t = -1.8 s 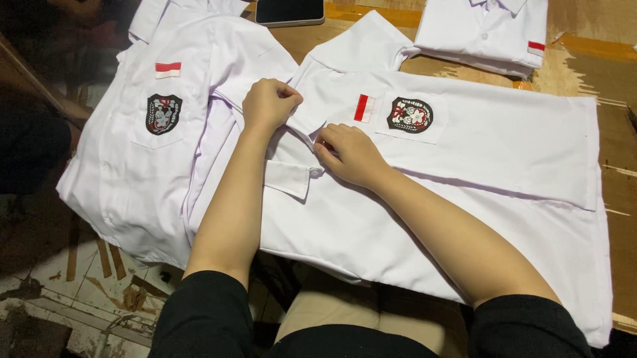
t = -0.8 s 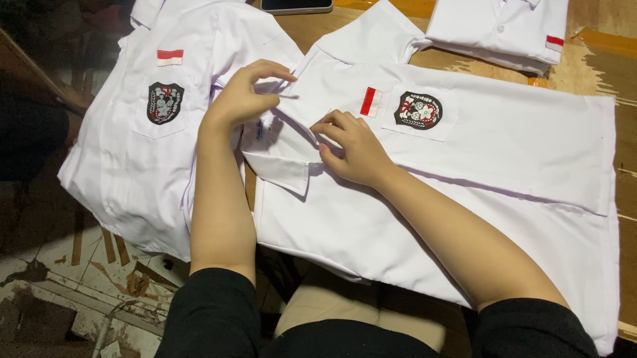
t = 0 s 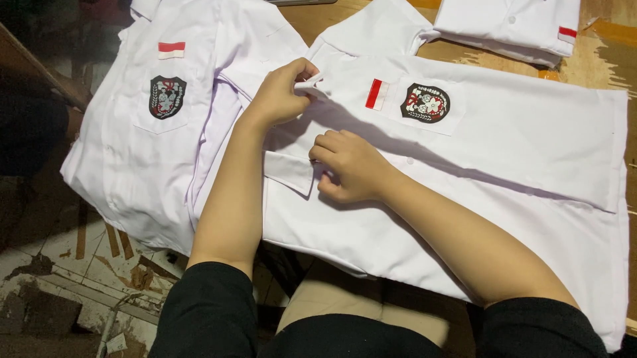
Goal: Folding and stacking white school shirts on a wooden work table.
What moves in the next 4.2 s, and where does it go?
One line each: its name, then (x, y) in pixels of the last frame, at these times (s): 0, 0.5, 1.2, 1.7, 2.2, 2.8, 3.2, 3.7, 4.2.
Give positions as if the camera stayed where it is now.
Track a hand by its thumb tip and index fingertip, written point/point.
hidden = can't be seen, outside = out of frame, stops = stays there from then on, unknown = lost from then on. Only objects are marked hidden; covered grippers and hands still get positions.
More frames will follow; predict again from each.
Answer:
left hand: (308, 95)/(319, 83) (313, 92)/(317, 85) (329, 122)/(322, 98) (303, 99)/(318, 91) (300, 96)/(314, 84) (272, 97)/(287, 90) (278, 94)/(288, 88) (278, 77)/(261, 90) (283, 83)/(254, 95)
right hand: (326, 174)/(317, 163) (329, 136)/(321, 142) (329, 126)/(329, 124) (591, 0)/(583, 13) (476, 76)/(469, 69) (328, 132)/(315, 99) (335, 130)/(311, 120) (332, 148)/(310, 143) (331, 147)/(309, 142)

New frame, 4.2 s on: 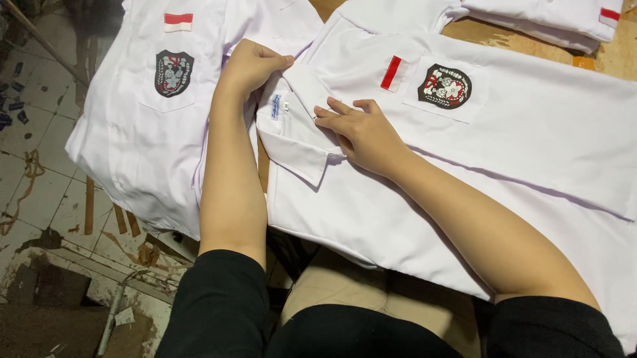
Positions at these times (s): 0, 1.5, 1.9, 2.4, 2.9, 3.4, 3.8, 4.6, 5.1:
left hand: (293, 62)/(262, 74) (273, 109)/(268, 76) (289, 136)/(289, 131) (286, 135)/(287, 129) (288, 92)/(317, 70) (319, 75)/(338, 67) (315, 91)/(337, 69) (318, 88)/(326, 83) (324, 100)/(329, 94)
right hand: (341, 132)/(318, 126) (321, 129)/(326, 115) (326, 132)/(322, 122) (335, 128)/(329, 115) (336, 126)/(330, 122) (338, 125)/(328, 120) (327, 128)/(327, 122) (324, 134)/(327, 127) (325, 134)/(329, 130)

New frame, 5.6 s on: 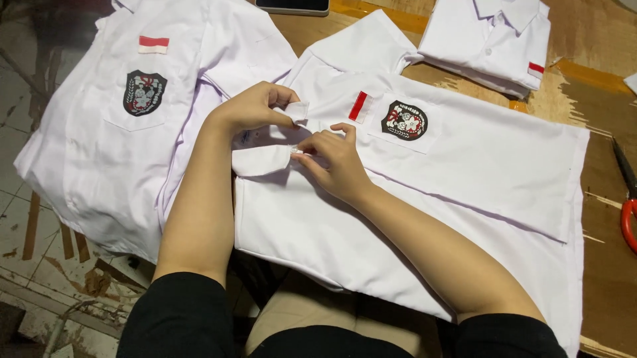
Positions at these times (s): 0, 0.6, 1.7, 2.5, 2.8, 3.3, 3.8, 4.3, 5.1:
left hand: (299, 134)/(304, 122) (292, 144)/(308, 125) (299, 140)/(306, 129) (297, 147)/(301, 138) (295, 149)/(299, 140) (300, 115)/(297, 124) (302, 133)/(306, 131) (298, 133)/(304, 135) (305, 131)/(306, 135)
right hand: (293, 157)/(299, 149) (298, 149)/(303, 144) (307, 143)/(312, 142) (308, 139)/(313, 134) (308, 140)/(312, 141) (312, 140)/(311, 138) (313, 138)/(307, 139) (303, 140)/(299, 142) (307, 138)/(304, 139)

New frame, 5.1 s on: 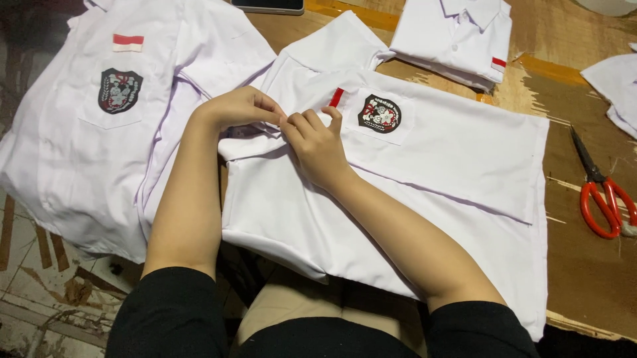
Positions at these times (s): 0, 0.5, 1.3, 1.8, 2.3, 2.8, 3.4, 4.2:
left hand: (285, 123)/(287, 127) (286, 126)/(287, 126) (286, 127)/(287, 132) (284, 127)/(289, 126) (282, 126)/(288, 128) (282, 104)/(290, 108) (298, 174)/(295, 168) (289, 139)/(284, 139)
right hand: (287, 129)/(284, 130) (301, 133)/(296, 133) (307, 135)/(293, 131) (288, 130)/(282, 128) (283, 136)/(277, 135) (291, 129)/(288, 131) (285, 138)/(285, 134) (296, 133)/(287, 131)

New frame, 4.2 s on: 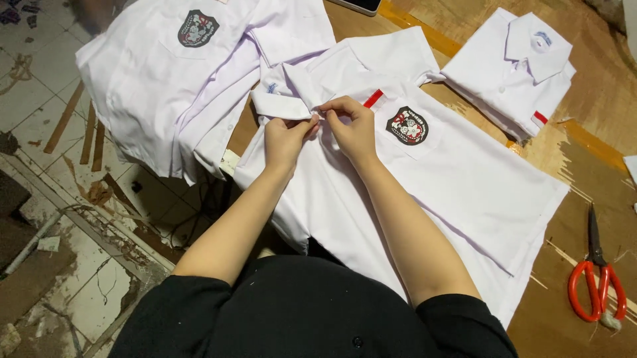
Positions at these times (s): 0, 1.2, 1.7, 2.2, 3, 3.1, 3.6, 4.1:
left hand: (320, 116)/(315, 115) (318, 122)/(314, 123) (316, 121)/(315, 125) (320, 120)/(314, 119) (307, 120)/(310, 123) (307, 120)/(313, 125) (318, 117)/(319, 121) (307, 120)/(308, 129)
right hand: (327, 113)/(319, 107) (317, 117)/(319, 115) (315, 118)/(318, 113) (321, 117)/(321, 115) (315, 122)/(318, 117) (317, 123)/(317, 118) (320, 119)/(321, 116) (317, 124)/(319, 120)

